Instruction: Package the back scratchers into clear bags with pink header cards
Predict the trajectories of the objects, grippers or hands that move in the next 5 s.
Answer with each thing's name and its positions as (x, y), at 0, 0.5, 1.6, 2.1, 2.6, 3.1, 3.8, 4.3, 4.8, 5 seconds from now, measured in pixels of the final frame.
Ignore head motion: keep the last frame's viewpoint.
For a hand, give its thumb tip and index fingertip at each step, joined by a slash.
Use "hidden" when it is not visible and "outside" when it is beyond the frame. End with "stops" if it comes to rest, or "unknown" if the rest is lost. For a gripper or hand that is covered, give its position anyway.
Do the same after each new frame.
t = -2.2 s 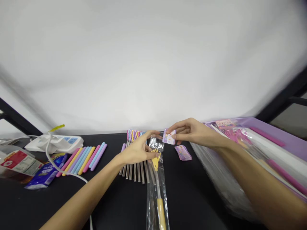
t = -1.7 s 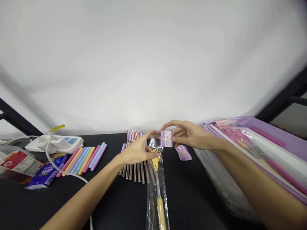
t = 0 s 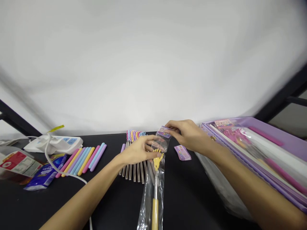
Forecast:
yellow back scratcher in clear bag: (155, 188) (154, 187) (155, 188) (155, 186) (158, 178) (199, 140) (266, 152) (255, 155) (243, 148) (237, 144)
pink header card: (164, 133) (163, 136) (162, 141) (161, 140) (156, 131) (160, 107) hidden hidden hidden hidden
left hand: (163, 157)/(165, 140) (164, 154)/(167, 141) (166, 153)/(168, 145) (165, 150)/(166, 145) (160, 140)/(162, 134) (172, 115)/(163, 111) (250, 152)/(251, 154) (240, 153)/(241, 156) (188, 133)/(187, 137) (152, 131)/(152, 136)
right hand: (167, 131)/(164, 133) (164, 134)/(162, 132) (165, 137)/(164, 137) (164, 136)/(164, 135) (163, 131)/(166, 137) (191, 137)/(194, 132) (259, 148)/(261, 149) (251, 150)/(255, 154) (199, 128)/(204, 130) (168, 135)/(171, 136)

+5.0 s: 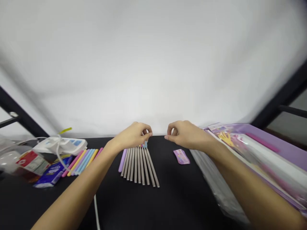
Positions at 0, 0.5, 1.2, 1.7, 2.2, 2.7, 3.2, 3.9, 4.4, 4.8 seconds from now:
blue-claw telescopic back scratcher: (152, 165) (152, 165) (152, 158) (151, 144) (169, 118) (163, 123) (156, 134) (153, 140) (144, 137) (140, 135)
light blue handle grip: (100, 157) (100, 157) (97, 162) (112, 148) (138, 148) (145, 138) (138, 137) (136, 141) (101, 134) (101, 126)
left hand: (153, 135)/(152, 139) (113, 144)/(118, 143) (98, 154)/(107, 146) (115, 144)/(120, 139) (147, 145)/(148, 145) (152, 136)/(152, 145) (145, 138)/(146, 137) (144, 142)/(143, 143) (141, 139)/(137, 140) (145, 138)/(145, 135)
right hand: (167, 139)/(170, 139) (151, 155)/(150, 149) (149, 149)/(149, 141) (149, 136)/(149, 131) (168, 116)/(173, 116) (159, 126)/(161, 126) (161, 129)/(164, 131) (161, 141)/(161, 146) (162, 141)/(165, 146) (159, 138)/(165, 144)

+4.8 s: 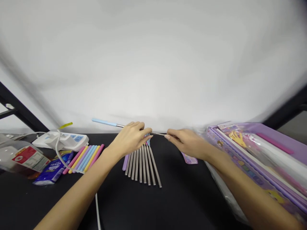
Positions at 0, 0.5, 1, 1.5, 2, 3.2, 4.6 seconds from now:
blue-claw telescopic back scratcher: (146, 132) (135, 123) (118, 118) (118, 119) (111, 122) (150, 126) (136, 123)
light blue handle grip: (104, 122) (79, 107) (46, 101) (43, 104) (28, 107) (113, 120) (82, 114)
left hand: (151, 136)/(150, 133) (142, 127)/(143, 123) (140, 126)/(140, 121) (140, 128)/(139, 125) (150, 134)/(154, 123) (141, 132)/(144, 127) (143, 126)/(143, 122)
right hand: (166, 137)/(173, 143) (171, 135)/(186, 140) (172, 136)/(186, 139) (176, 137)/(187, 139) (171, 135)/(180, 139) (176, 133)/(181, 138) (170, 128)/(182, 138)

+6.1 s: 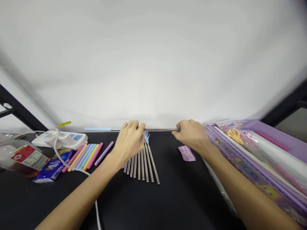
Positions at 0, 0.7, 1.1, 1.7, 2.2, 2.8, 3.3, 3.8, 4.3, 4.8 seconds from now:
blue-claw telescopic back scratcher: (144, 130) (164, 132) (164, 133) (175, 136) (176, 142) (170, 139) (167, 137) (154, 139) (165, 145) (179, 146)
light blue handle grip: (97, 129) (145, 131) (149, 134) (159, 142) hidden hidden hidden hidden hidden hidden
clear plastic bag: hidden hidden hidden hidden (219, 166) (219, 162) (193, 163) (189, 163) (220, 157) (219, 160)
left hand: (140, 131)/(141, 130) (135, 130)/(135, 133) (152, 137)/(149, 135) (170, 142)/(170, 142) (174, 148)/(179, 141) (174, 141)/(174, 144) (173, 138)/(175, 135) (161, 139)/(159, 144) (173, 146)/(168, 151) (187, 147)/(183, 153)
right hand: (177, 130)/(179, 135) (175, 133)/(178, 138) (166, 136)/(168, 139) (203, 146)/(199, 141) (218, 147)/(214, 147) (193, 123)/(198, 127) (182, 127)/(185, 130) (172, 144)/(174, 123) (206, 127)/(203, 112) (206, 132)/(210, 116)

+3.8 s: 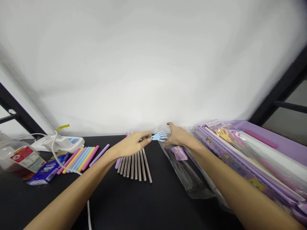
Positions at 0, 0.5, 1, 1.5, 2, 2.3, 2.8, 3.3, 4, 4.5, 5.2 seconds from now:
blue-claw telescopic back scratcher: (146, 139) (155, 143) (169, 144) (147, 147) (143, 135) (145, 148) (145, 145) (146, 138) (153, 134) (161, 129) (172, 128)
light blue handle grip: hidden hidden hidden hidden hidden hidden hidden hidden (134, 151) (145, 146) (157, 137)
clear plastic bag: (182, 163) (210, 155) (210, 159) (179, 131) (164, 133) (173, 130) (169, 132) (162, 131) (168, 126) (172, 123) (178, 122)
left hand: (152, 138)/(151, 144) (162, 143)/(159, 149) (175, 144)/(173, 151) (156, 147)/(154, 149) (155, 144)/(152, 148) (151, 149)/(148, 154) (150, 146)/(149, 150) (151, 138)/(153, 129) (154, 140)/(154, 134) (156, 142)/(154, 139) (157, 144)/(153, 141)
right hand: (165, 145)/(168, 125) (194, 127)/(192, 114) (196, 131)/(200, 117) (176, 118)/(178, 116) (168, 121)/(167, 122) (169, 123)/(169, 128) (163, 123)/(164, 130) (158, 128)/(157, 130) (162, 124)/(160, 127) (163, 125)/(161, 129) (161, 129)/(159, 129)

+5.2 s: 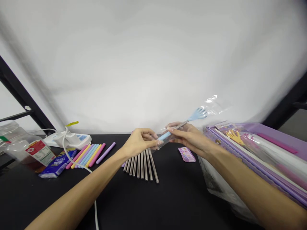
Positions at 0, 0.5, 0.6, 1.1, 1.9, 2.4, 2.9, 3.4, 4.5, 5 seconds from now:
blue-claw telescopic back scratcher: (180, 127) (183, 123) (183, 123) (183, 123) (183, 125) (171, 125) (163, 159) (166, 176) (167, 186) (166, 187)
light blue handle grip: (164, 136) (166, 135) (167, 135) (169, 138) (170, 141) (168, 149) (174, 189) (178, 207) (176, 215) (171, 217)
clear plastic bag: (187, 121) (186, 123) (186, 122) (184, 123) (183, 125) (171, 129) (165, 168) (167, 182) (168, 188) (166, 189)
pink header card: hidden hidden hidden hidden hidden hidden (186, 154) (186, 154) (173, 130) (168, 132)
left hand: (165, 143)/(159, 140) (160, 140)/(159, 138) (160, 140)/(161, 135) (161, 142)/(162, 136) (167, 147)/(163, 138) (164, 140)/(160, 141) (160, 132)/(156, 126) (162, 147)/(159, 126) (167, 155)/(166, 130) (169, 157)/(162, 124)
right hand: (169, 128)/(166, 128) (174, 126)/(173, 121) (174, 126)/(173, 120) (174, 127)/(172, 120) (172, 136)/(167, 124) (168, 130)/(164, 130) (163, 166)/(164, 165) (187, 157)/(180, 143) (175, 133)/(172, 132) (170, 132)/(164, 129)

